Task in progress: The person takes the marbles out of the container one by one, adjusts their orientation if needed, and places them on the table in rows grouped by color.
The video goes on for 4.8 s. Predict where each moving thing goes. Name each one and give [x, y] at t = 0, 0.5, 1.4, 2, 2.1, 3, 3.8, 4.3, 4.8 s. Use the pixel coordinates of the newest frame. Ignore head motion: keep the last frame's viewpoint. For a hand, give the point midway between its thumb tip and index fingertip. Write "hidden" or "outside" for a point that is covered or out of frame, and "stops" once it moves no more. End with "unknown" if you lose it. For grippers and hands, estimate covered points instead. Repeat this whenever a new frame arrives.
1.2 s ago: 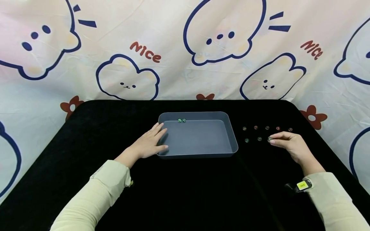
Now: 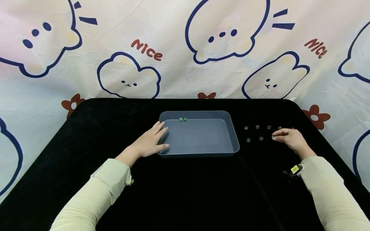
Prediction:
right hand: [269, 136] [269, 136] [273, 138] [263, 141] [260, 141] [227, 133] [202, 118] [192, 114] [187, 111]

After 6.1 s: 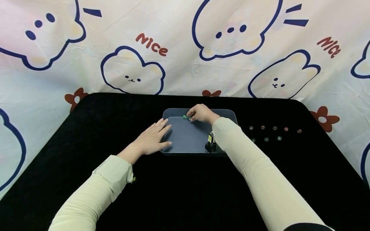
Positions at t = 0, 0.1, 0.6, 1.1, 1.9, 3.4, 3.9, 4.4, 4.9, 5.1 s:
green glass marble: [189, 118] [189, 118] [191, 119] [193, 118] [198, 118] [244, 134] [265, 138] [283, 141] [295, 141] [295, 141]
right hand: [185, 119] [185, 119] [188, 121] [188, 117] [193, 117] [240, 132] [262, 137] [280, 140] [291, 140] [291, 139]

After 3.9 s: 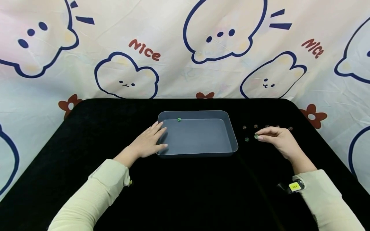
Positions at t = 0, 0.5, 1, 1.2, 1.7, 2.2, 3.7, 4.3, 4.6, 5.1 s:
green glass marble: [256, 136] [274, 139] [285, 138] [285, 138] [280, 136] stops
right hand: [253, 135] [271, 138] [281, 137] [281, 137] [277, 135] [278, 135] [246, 140] [219, 123] [206, 117] [192, 112]

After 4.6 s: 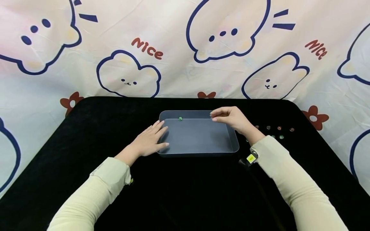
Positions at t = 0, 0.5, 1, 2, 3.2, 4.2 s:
green glass marble: [180, 119] [180, 119] [180, 119] [181, 119] [187, 120] [202, 119]
right hand: [208, 117] [194, 112] [184, 111] [175, 120] [182, 119] [197, 117]

